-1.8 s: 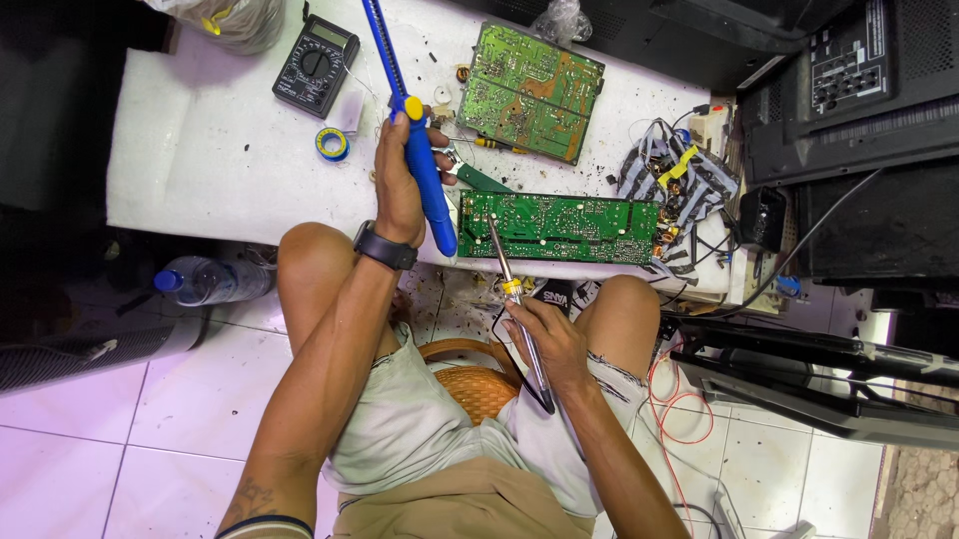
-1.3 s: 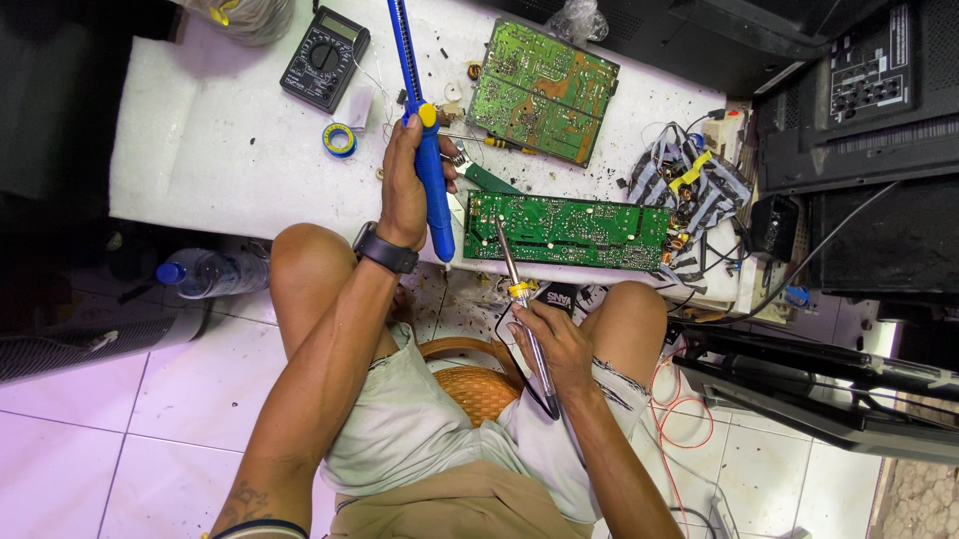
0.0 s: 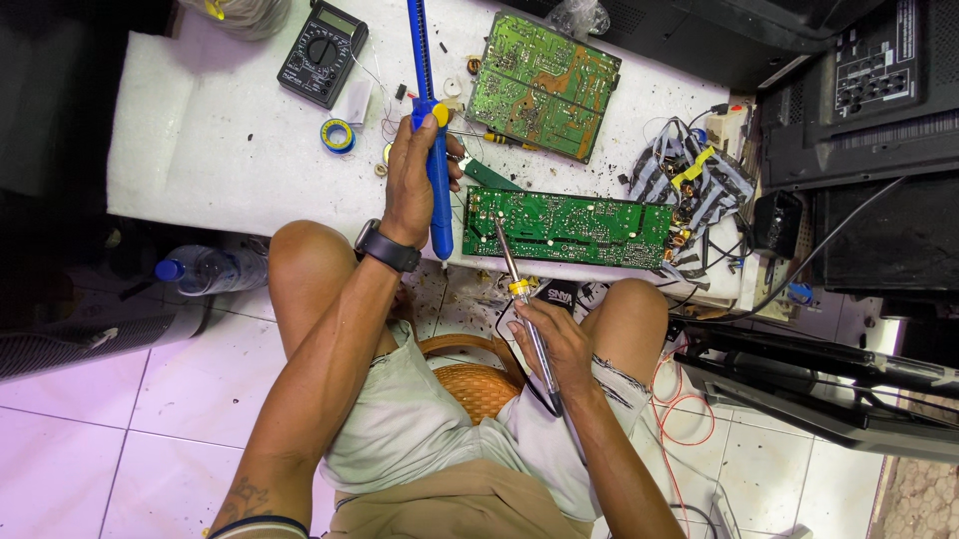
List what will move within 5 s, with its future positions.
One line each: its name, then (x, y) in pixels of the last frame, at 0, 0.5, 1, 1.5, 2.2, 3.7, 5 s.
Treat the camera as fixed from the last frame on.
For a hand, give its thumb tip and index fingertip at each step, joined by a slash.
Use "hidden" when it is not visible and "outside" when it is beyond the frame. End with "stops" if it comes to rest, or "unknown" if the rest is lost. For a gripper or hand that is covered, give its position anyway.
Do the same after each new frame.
blue and yellow desoldering pump: (430, 120) (436, 124) (488, 221) (478, 303) (517, 312) (545, 299) (412, 143)
soldering iron: (526, 310) (531, 309) (625, 342) (579, 320) (589, 292) (575, 238) (523, 317)
left hand: (429, 120)/(448, 119) (438, 123)/(453, 125) (507, 239)/(481, 215) (481, 305)/(472, 288) (518, 313)/(517, 293) (552, 308)/(557, 282) (435, 148)/(423, 114)
right hand: (516, 322)/(515, 307) (521, 324)/(523, 307) (597, 361)/(623, 345) (585, 350)/(581, 315) (597, 317)/(595, 285) (576, 248)/(576, 225) (513, 328)/(511, 310)

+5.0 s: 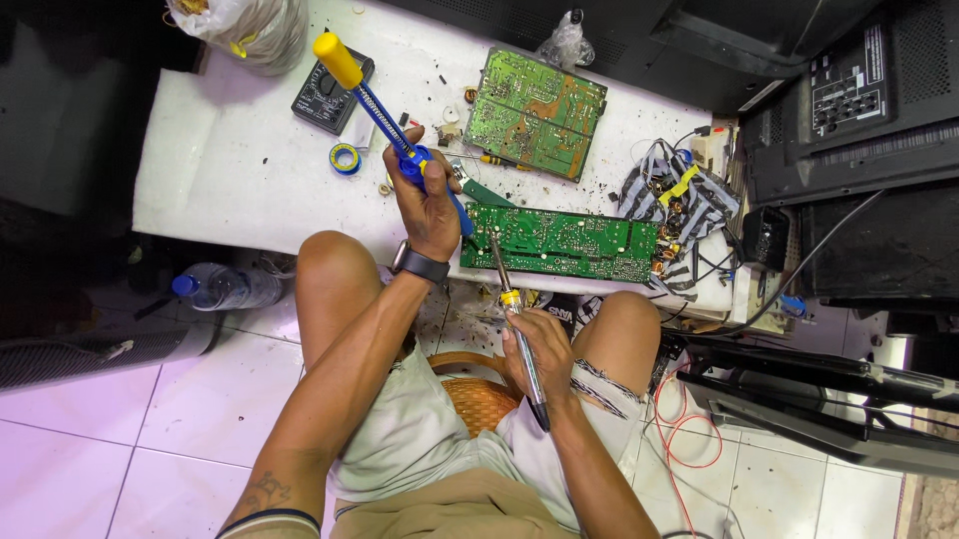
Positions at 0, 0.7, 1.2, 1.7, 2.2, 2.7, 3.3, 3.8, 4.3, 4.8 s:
blue and yellow desoldering pump: (411, 159) (430, 172) (418, 163) (406, 166) (421, 171) (436, 174) (437, 184) stops
soldering iron: (517, 322) (531, 297) (535, 315) (514, 321) (511, 323) (511, 323) (514, 322) (511, 320) (516, 322) (526, 319)
left hand: (432, 162)/(421, 133) (412, 164)/(454, 155) (396, 160)/(432, 138) (426, 171)/(412, 138) (441, 179)/(426, 141) (456, 185)/(440, 145) (463, 200)/(433, 145) (465, 207)/(439, 149) stops
right hand: (507, 333)/(505, 315) (505, 307)/(513, 294) (512, 321)/(517, 317) (504, 330)/(500, 317) (500, 331)/(495, 317) (500, 331)/(496, 319) (504, 330)/(499, 319) (503, 329)/(498, 317) (507, 329)/(503, 316) (521, 331)/(514, 313)

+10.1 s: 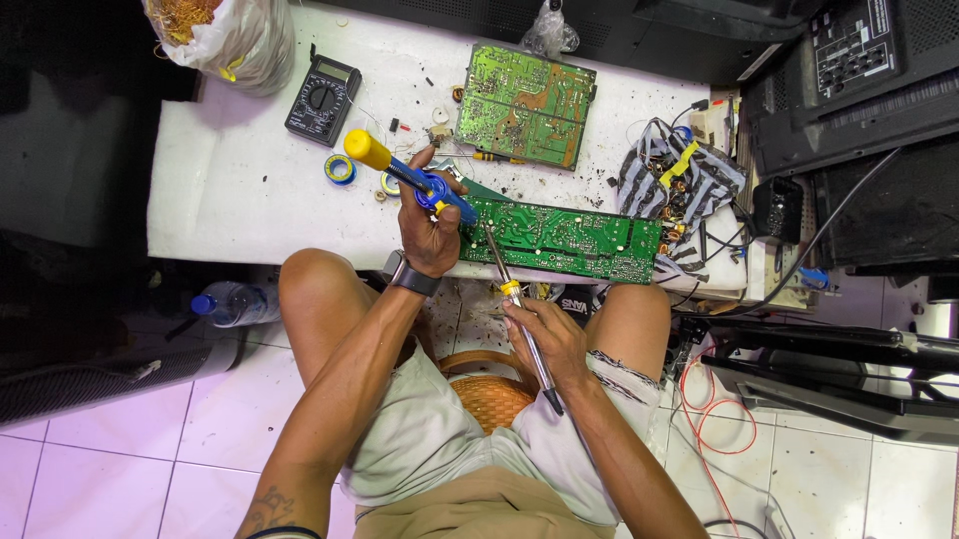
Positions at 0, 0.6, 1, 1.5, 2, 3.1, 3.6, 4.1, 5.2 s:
blue and yellow desoldering pump: (429, 190) (435, 194) (452, 203) (399, 220) (456, 373) (495, 449) (508, 364) (435, 207) (436, 216)
soldering iron: (520, 313) (520, 311) (521, 310) (551, 336) (658, 379) (556, 417) (752, 329) (541, 316) (531, 316)
left hand: (454, 207)/(428, 153) (461, 214)/(436, 155) (483, 225)/(464, 170) (425, 254)/(419, 184) (470, 399)/(454, 349) (518, 429)/(519, 419) (515, 376)/(517, 350) (448, 224)/(435, 206) (451, 221)/(445, 211)
right hand: (513, 321)/(506, 312) (512, 319)/(505, 309) (514, 317)/(508, 308) (539, 344)/(535, 331) (652, 403)/(663, 381) (567, 448)/(559, 423) (753, 350)/(769, 320) (536, 330)/(533, 312) (523, 322)/(521, 309)

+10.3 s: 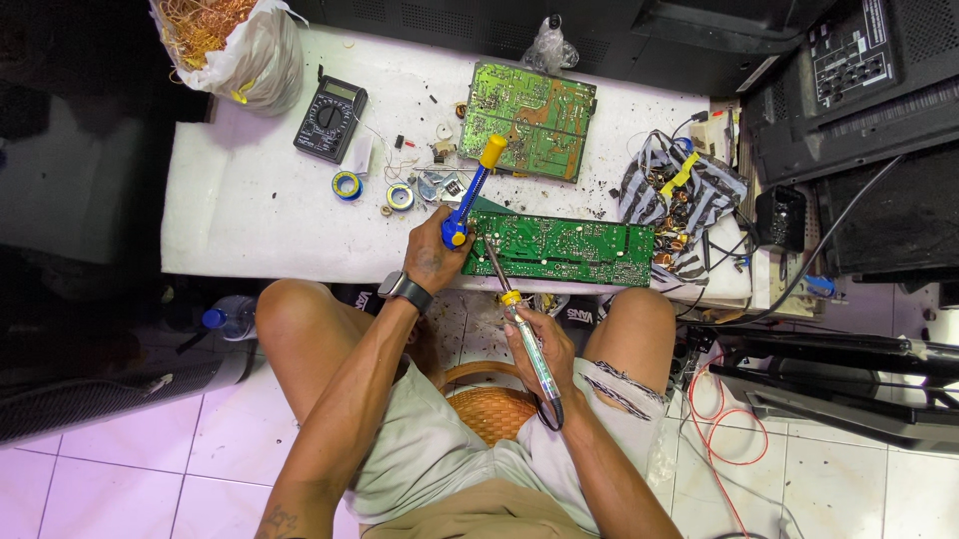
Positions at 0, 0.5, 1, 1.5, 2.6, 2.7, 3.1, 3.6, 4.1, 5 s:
blue and yellow desoldering pump: (456, 228) (448, 225) (453, 506) outside (338, 355) (381, 338) (388, 327) (428, 389) (458, 446) (408, 211)
soldering iron: (520, 320) (521, 321) (518, 320) (520, 322) (521, 328) (521, 328) (520, 327) (591, 340) (567, 394) (534, 324)
left hand: (471, 238)/(461, 228) (468, 226)/(455, 222) (343, 325)/(479, 368) (445, 411)/(532, 392) (385, 345)/(333, 299) (407, 339)/(384, 291) (408, 337)/(385, 295) (417, 396)/(420, 379) (469, 442)/(477, 431) (434, 229)/(419, 182)
right hand: (509, 329)/(516, 313) (511, 328)/(519, 310) (506, 328)/(517, 310) (510, 329)/(518, 312) (510, 333)/(517, 316) (510, 333)/(516, 317) (509, 332)/(516, 316) (586, 357)/(597, 334) (563, 417)/(572, 388) (524, 323)/(529, 308)

